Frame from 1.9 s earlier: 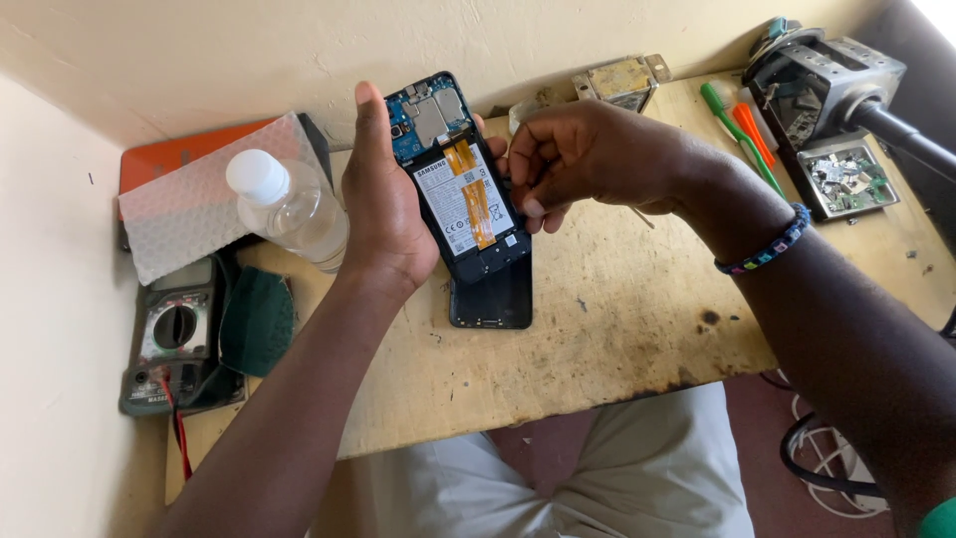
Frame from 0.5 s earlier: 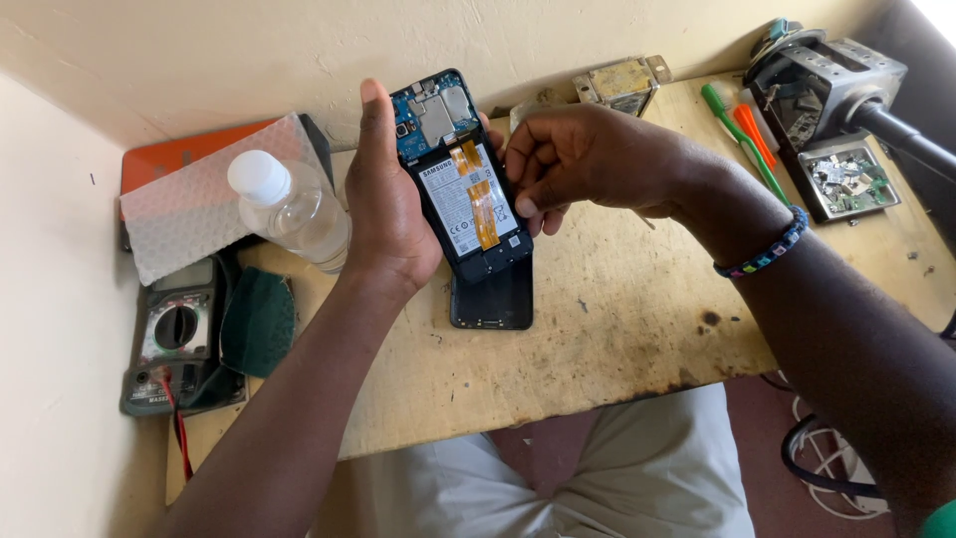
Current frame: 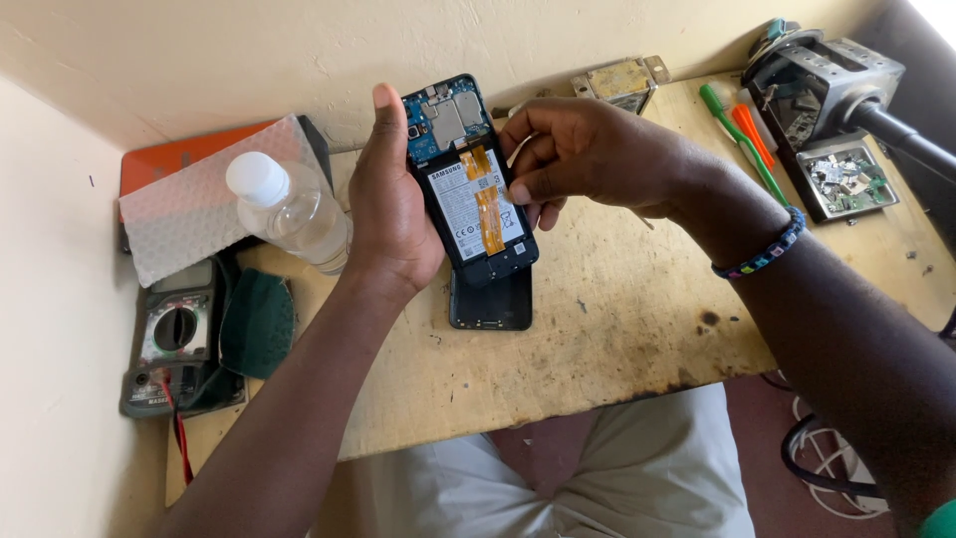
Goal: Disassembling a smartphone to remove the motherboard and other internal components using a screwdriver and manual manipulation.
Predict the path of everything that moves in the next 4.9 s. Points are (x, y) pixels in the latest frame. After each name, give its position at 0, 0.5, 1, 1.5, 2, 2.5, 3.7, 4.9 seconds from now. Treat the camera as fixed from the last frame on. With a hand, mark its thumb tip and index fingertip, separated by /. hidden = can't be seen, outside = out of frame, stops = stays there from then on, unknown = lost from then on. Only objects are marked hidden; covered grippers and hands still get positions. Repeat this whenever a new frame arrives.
opened Samsung smartphone: (469, 181) (476, 176) (465, 140) (413, 169) (417, 175) (453, 158) (430, 152) (418, 146)
green and black screwdriver: hidden hidden hidden (630, 155) (601, 144) (561, 87) (516, 171) (508, 168)
left hand: (377, 96)/(453, 108) (385, 97)/(451, 108) (471, 115)/(489, 110) (415, 127)/(443, 128) (372, 119)/(453, 132) (407, 93)/(484, 113) (374, 88)/(463, 116) (367, 75)/(449, 106)
right hand: (513, 196)/(499, 169) (512, 192)/(507, 173) (518, 165)/(504, 138) (646, 116)/(649, 119) (607, 151)/(581, 143) (568, 120)/(549, 85) (509, 170)/(500, 178) (524, 150)/(485, 168)

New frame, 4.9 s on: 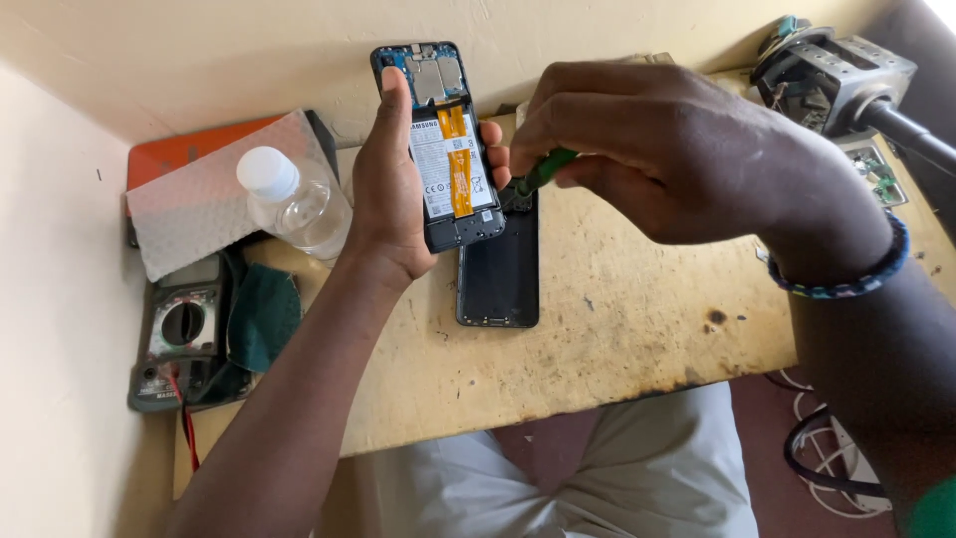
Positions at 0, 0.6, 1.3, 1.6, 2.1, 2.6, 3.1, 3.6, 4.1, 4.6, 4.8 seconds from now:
opened Samsung smartphone: (438, 146) (434, 144) (433, 143) (434, 142) (478, 193) (486, 212) (454, 155) (446, 153) (438, 148) (431, 147) (439, 151)
green and black screwdriver: (541, 172) (541, 162) (547, 162) (552, 162) (565, 173) (567, 185) (541, 182) (534, 192) (519, 197) stops
left hand: (389, 74)/(469, 105) (373, 65)/(461, 101) (381, 64)/(475, 103) (390, 64)/(479, 107) (482, 102)/(532, 193) (501, 119)/(533, 203) (391, 77)/(488, 101) (378, 78)/(478, 101) (367, 77)/(474, 108) (359, 75)/(456, 87) (366, 78)/(465, 102)
right hand: (554, 152)/(513, 170) (545, 159)/(512, 161) (545, 158)/(527, 168) (544, 163)/(532, 165) (548, 180)/(552, 173) (554, 198)/(552, 181) (523, 184)/(536, 186) (525, 185)/(538, 197) (512, 204)/(516, 191) (525, 219)/(487, 192) (520, 197)/(484, 175)

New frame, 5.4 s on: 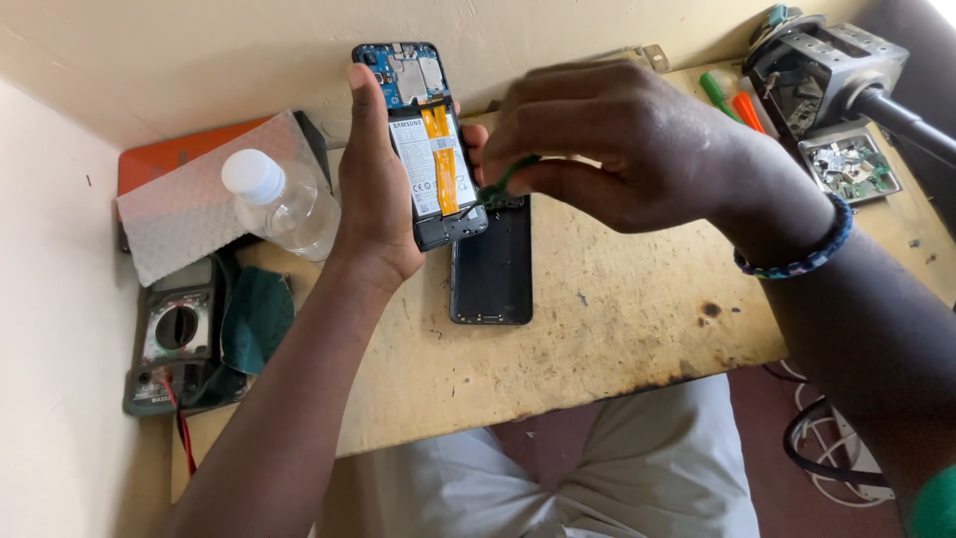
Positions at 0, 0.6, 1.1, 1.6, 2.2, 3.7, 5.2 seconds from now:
green and black screwdriver: (505, 179) (509, 174) (512, 171) (528, 165) (507, 194) (503, 195) (512, 179)
left hand: (351, 74)/(457, 105) (346, 75)/(444, 80) (350, 71)/(458, 105) (363, 62)/(467, 105) (353, 71)/(452, 82) (338, 70)/(445, 94) (345, 66)/(454, 105)
right hand: (514, 179)/(491, 180) (522, 155)/(487, 171) (494, 183)/(495, 172) (515, 165)/(517, 170) (516, 212)/(496, 203) (516, 167)/(492, 201) (503, 177)/(494, 179)

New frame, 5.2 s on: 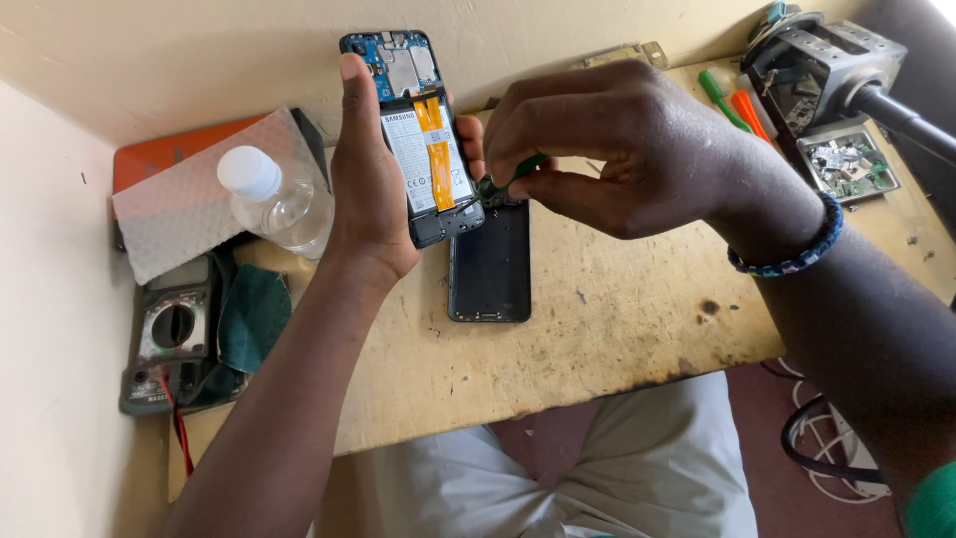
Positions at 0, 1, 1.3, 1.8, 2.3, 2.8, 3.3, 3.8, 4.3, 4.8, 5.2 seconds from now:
opened Samsung smartphone: (414, 139) (421, 142) (422, 143) (419, 142) (410, 139) (407, 140) (414, 144) (421, 144) (421, 143) (424, 145) (472, 202)
green and black screwdriver: (511, 176) (505, 195) (489, 208) (494, 200) (490, 200) (477, 209) (509, 201) (489, 207) (505, 194) (516, 191) (541, 185)
left hand: (342, 62)/(452, 102) (348, 69)/(457, 95) (347, 70)/(455, 96) (346, 76)/(417, 63) (333, 75)/(431, 81) (330, 69)/(432, 96) (333, 80)/(445, 99) (345, 81)/(453, 102) (349, 76)/(444, 78) (352, 76)/(456, 99) (486, 112)/(537, 188)
right hand: (502, 175)/(493, 177) (498, 197)/(506, 200) (509, 194)/(515, 219) (495, 263)/(445, 198) (484, 268)/(446, 189) (486, 212)/(463, 195) (528, 196)/(478, 200) (492, 206)/(494, 184) (514, 236)/(465, 181) (517, 188)/(499, 197) (520, 187)/(523, 201)

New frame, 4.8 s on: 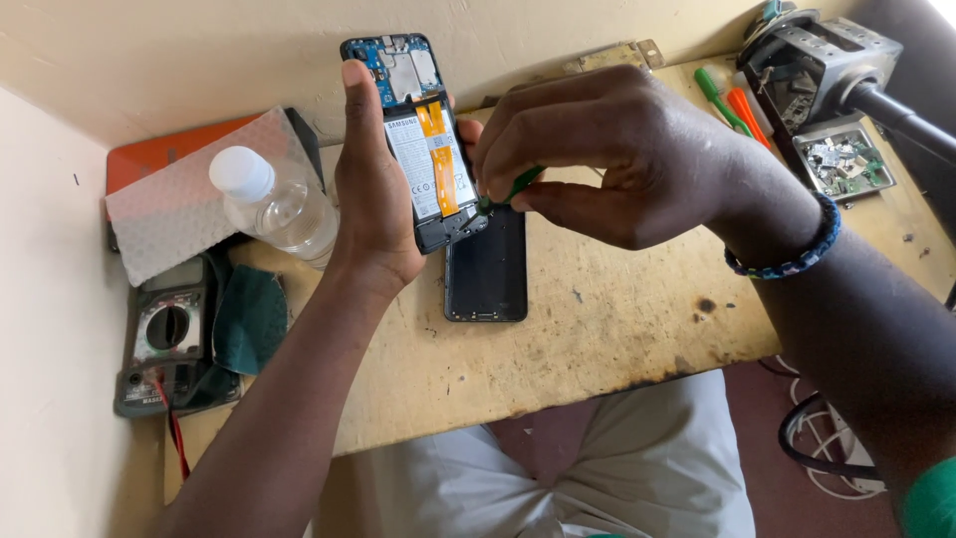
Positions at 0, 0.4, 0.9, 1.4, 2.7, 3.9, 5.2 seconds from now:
opened Samsung smartphone: (417, 143) (465, 201) (460, 192) (465, 162) (401, 154) (394, 148) (458, 177)
green and black screwdriver: (508, 190) (534, 183) (529, 180) (510, 184) (486, 186) (495, 180) (541, 165)
left hand: (342, 74)/(449, 97) (476, 110)/(530, 186) (454, 95)/(523, 188) (399, 75)/(507, 88) (332, 87)/(405, 74) (340, 85)/(409, 87) (488, 112)/(519, 180)
right hand: (508, 186)/(490, 196) (512, 186)/(516, 200) (510, 179)/(517, 187) (494, 196)/(507, 191) (478, 259)/(435, 162) (506, 185)/(472, 174) (524, 175)/(523, 177)

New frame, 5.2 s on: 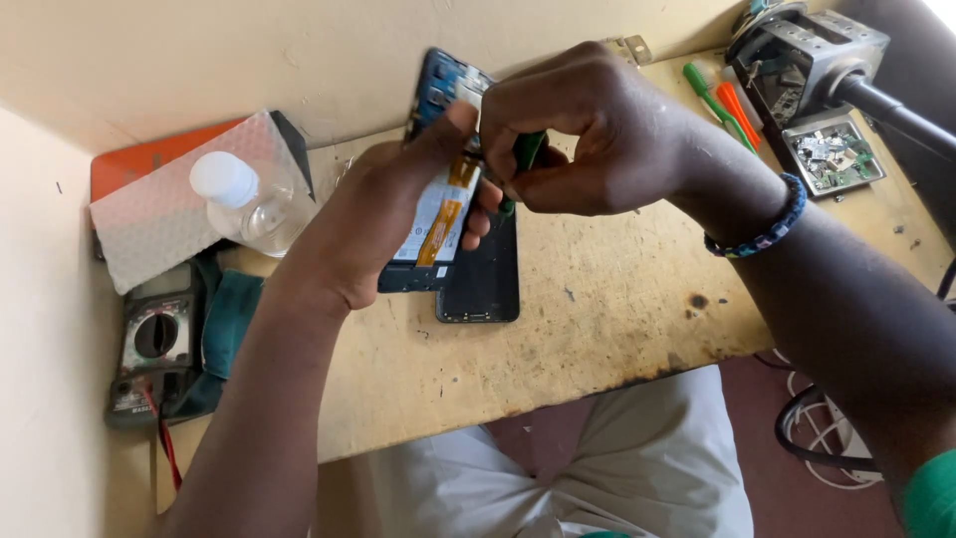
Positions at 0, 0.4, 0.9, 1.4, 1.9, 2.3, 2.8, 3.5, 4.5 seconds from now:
opened Samsung smartphone: (438, 175) (439, 193) (442, 185) (393, 132) (415, 139) (426, 147) (407, 122) (496, 118) (488, 180)
green and black screwdriver: (523, 161) (515, 168) (533, 146) (582, 129) (577, 217) (573, 210) stops
left hand: (465, 108)/(500, 176) (459, 109)/(502, 194) (452, 103)/(491, 195) (342, 61)/(448, 90) (319, 75)/(470, 92) (347, 78)/(473, 89) (295, 91)/(423, 56) (285, 77)/(504, 86) (415, 96)/(492, 51)
right hand: (506, 172)/(504, 174) (498, 179)/(496, 184) (503, 156)/(519, 157) (593, 143)/(559, 136) (583, 203)/(569, 206) (505, 119)/(502, 120) (492, 171)/(466, 146) (559, 25)/(533, 46) (647, 139)/(585, 160)

